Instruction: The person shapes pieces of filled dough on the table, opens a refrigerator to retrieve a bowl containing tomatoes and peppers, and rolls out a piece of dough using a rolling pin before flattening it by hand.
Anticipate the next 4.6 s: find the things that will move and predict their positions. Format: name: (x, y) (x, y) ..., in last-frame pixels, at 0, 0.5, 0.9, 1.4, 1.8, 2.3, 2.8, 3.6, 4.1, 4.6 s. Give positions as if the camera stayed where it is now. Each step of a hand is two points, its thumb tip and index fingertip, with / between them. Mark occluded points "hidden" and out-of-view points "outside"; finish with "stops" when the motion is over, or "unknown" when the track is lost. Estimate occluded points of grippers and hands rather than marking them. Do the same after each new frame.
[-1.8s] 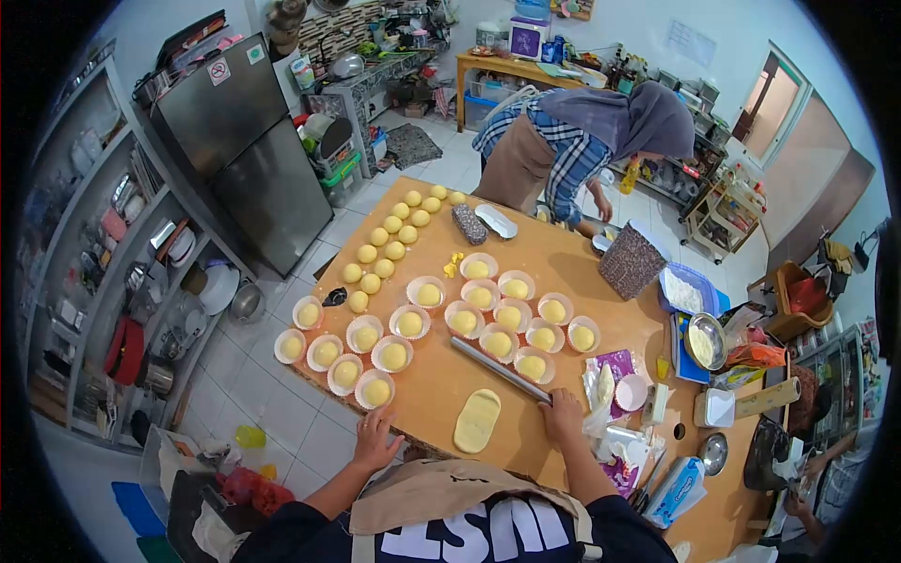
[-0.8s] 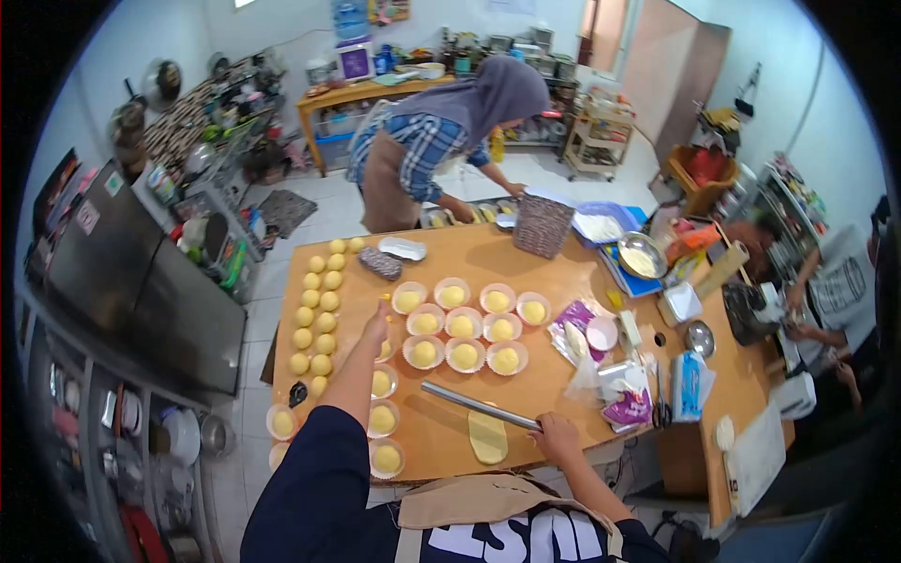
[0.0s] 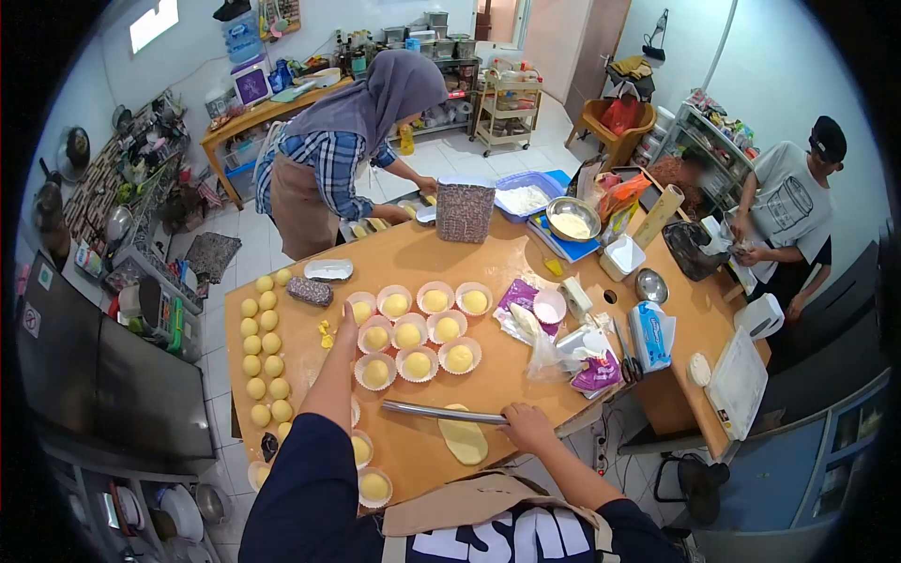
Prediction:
metal rolling pin: (450, 414) (435, 392) (433, 378) (435, 362) (437, 398) (463, 434) (454, 417) (453, 400) (442, 398) (470, 439)
paper cup with dough ball: (435, 298) (435, 298) (433, 291) (431, 276) stops
paper cup with dough ball: (376, 336) (376, 336) (373, 335) (367, 320) stops
paper cup with dough ball: (408, 334) (408, 334) (406, 331) (402, 313) stops
paper cup with dough ball: (446, 328) (446, 328) (440, 318) (439, 306) stops
paper cup with dough ball: (374, 372) (374, 372) (376, 372) (371, 350) stops
paper cup with dough ball: (417, 365) (417, 365) (415, 359) (412, 341) stops
paper cup with dough ball: (459, 358) (459, 358) (457, 344) (453, 333) stops
left hand: (346, 299)/(365, 309) (379, 399)/(364, 379) (381, 453)/(366, 440) (392, 469)/(379, 457) (392, 459)/(372, 439) (439, 473)/(421, 443) (421, 421)/(398, 402) (424, 415)/(404, 390) (431, 388)/(414, 362) (491, 446)/(493, 419)
right hand: (500, 429)/(506, 416) (491, 390)/(492, 377) (484, 366)/(480, 352) (485, 356)/(484, 343) (493, 389)/(489, 376) (508, 425)/(504, 411) (484, 387)/(483, 359) (486, 392)/(481, 373) (491, 424)/(492, 412) (488, 487)/(496, 470)

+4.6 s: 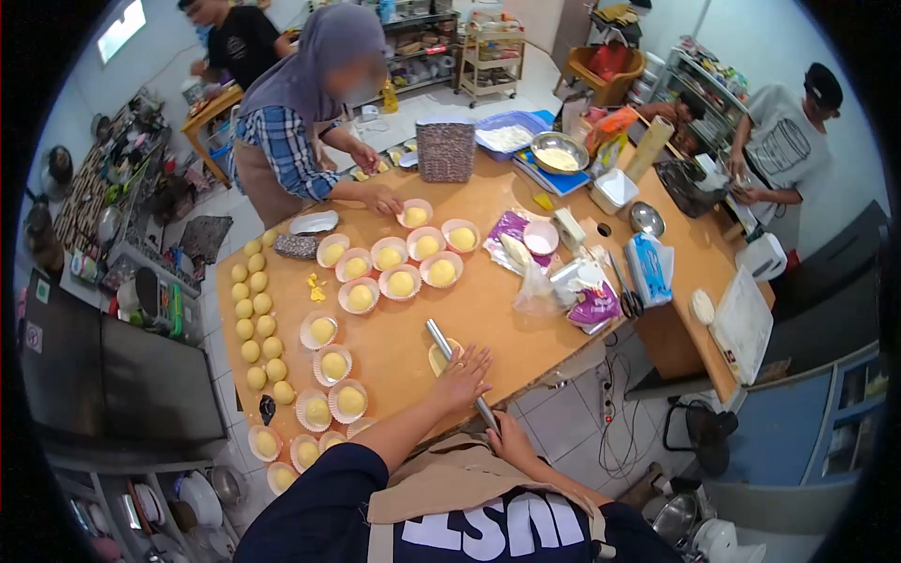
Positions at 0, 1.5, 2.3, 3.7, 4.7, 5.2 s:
metal rolling pin: (466, 380) (474, 382) (508, 317) (515, 319) stops
flattened dough piece: (448, 363) (448, 363) (460, 372) (465, 375) (443, 359) (445, 362)
left hand: (488, 387)/(489, 358) (495, 389)/(497, 360) (445, 368)/(430, 341) (453, 385)/(454, 376) (454, 411)/(453, 396) (455, 429)/(451, 397)
right hand: (488, 432)/(495, 412) (492, 441)/(505, 421) (530, 371)/(538, 356) (479, 369)/(472, 365) (476, 391)/(467, 385) (483, 403)/(474, 393)

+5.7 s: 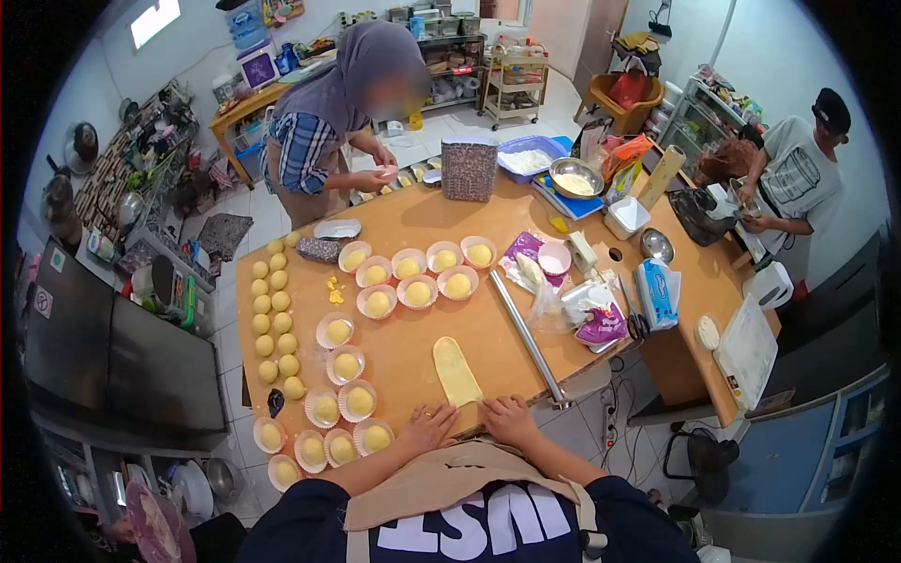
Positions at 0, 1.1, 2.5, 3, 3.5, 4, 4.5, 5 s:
left hand: (454, 442)/(455, 411) (453, 448)/(456, 415) (454, 452)/(458, 419) (452, 451)/(457, 421) (450, 451)/(455, 420) (452, 451)/(456, 420) (439, 402)/(424, 364) (445, 358)/(436, 347)
right hand: (487, 422)/(482, 404) (467, 428)/(467, 410) (465, 436)/(462, 415) (464, 435)/(460, 414) (464, 439)/(460, 415) (473, 433)/(471, 412) (483, 407)/(484, 386) (455, 347)/(452, 338)

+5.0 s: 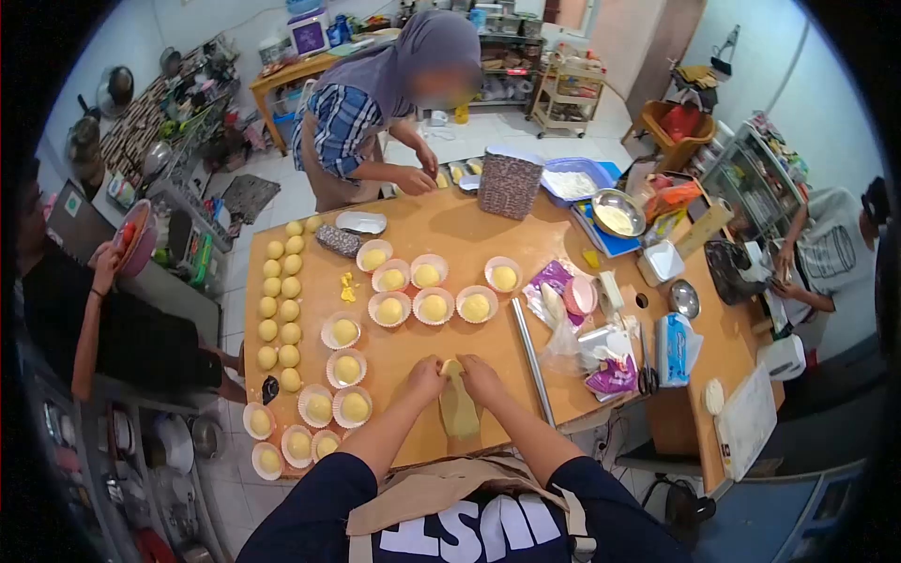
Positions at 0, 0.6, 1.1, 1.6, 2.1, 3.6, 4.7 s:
left hand: (449, 380)/(442, 366) (439, 363)/(434, 354) (435, 362)/(435, 355) (451, 385)/(436, 349) (454, 385)/(435, 348) (456, 390)/(441, 345) (454, 383)/(434, 349)
right hand: (461, 372)/(460, 361) (458, 370)/(455, 363) (462, 352)/(461, 343) (456, 371)/(449, 344) (456, 373)/(454, 343) (458, 378)/(458, 346) (450, 377)/(455, 341)

